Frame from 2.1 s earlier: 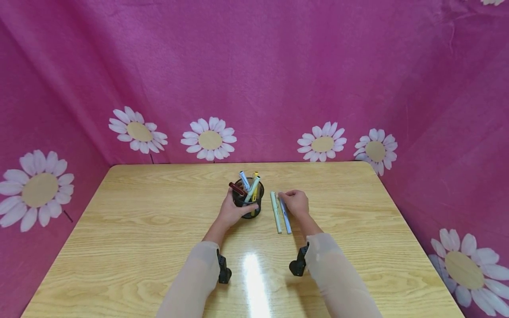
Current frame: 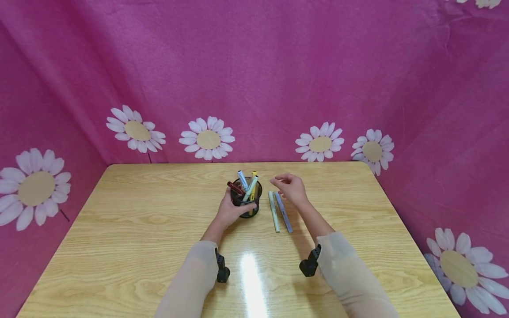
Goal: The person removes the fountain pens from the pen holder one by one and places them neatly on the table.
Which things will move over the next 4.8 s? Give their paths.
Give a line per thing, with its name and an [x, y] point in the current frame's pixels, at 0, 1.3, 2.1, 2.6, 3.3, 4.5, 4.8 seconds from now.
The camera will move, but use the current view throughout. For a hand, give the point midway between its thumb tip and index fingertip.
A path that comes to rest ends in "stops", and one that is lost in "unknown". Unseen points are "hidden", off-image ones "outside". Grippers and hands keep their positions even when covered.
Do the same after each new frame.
pale green fountain pen: [251, 190] [251, 190] [247, 191] [245, 191] [239, 190] [242, 189] [245, 186]
right hand: [275, 178] [258, 177] [254, 180] [249, 182] [241, 186] [244, 183] [248, 180]

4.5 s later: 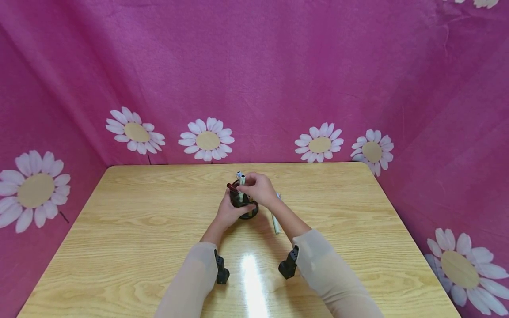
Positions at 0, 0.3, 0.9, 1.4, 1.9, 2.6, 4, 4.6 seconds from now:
pale green fountain pen: [242, 190] [244, 187] [250, 182] [254, 176] [256, 174] [264, 174] [295, 194] [299, 206]
right hand: [243, 184] [247, 181] [253, 172] [258, 162] [261, 159] [269, 158] [296, 177] [298, 187]

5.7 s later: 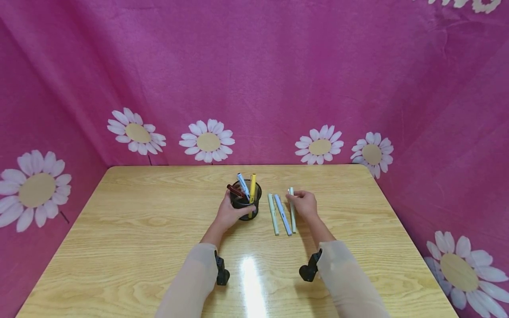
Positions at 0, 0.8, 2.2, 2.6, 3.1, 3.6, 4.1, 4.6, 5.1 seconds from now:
right hand: [291, 193] [289, 197] [289, 197] [290, 194] [282, 182] [269, 177] [261, 177] [259, 177] [256, 180]

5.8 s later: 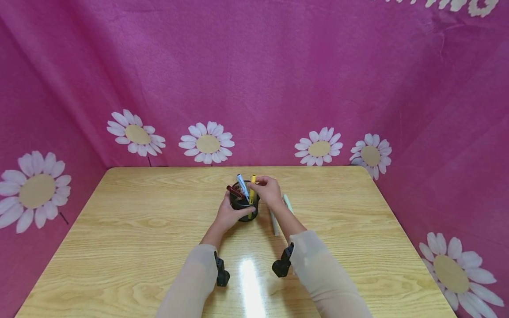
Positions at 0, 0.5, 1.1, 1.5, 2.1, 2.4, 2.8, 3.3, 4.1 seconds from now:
yellow fountain pen: [252, 191] [254, 189] [256, 186] [255, 179] [260, 173] [266, 173] [275, 174] [283, 180] [295, 189]
right hand: [254, 182] [256, 179] [258, 174] [259, 165] [263, 158] [268, 157] [276, 158] [284, 162] [295, 170]

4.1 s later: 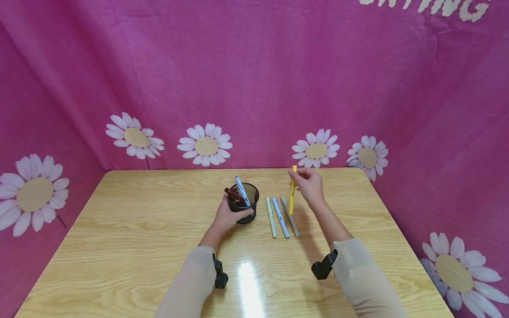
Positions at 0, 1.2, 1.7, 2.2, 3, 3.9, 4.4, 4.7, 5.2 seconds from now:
yellow fountain pen: [293, 190] [304, 201] [305, 208] [305, 213] [300, 214] stops
right hand: [292, 171] [303, 181] [303, 188] [302, 192] [298, 195] [294, 197] stops

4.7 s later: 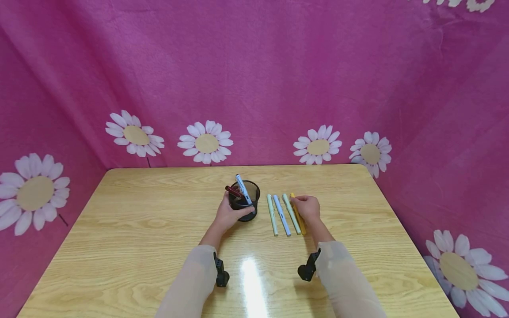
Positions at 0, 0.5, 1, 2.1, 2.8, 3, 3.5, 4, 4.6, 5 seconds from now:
right hand: [295, 197] [295, 198] [296, 193] [270, 178] [249, 174] [247, 175] [243, 176] stops

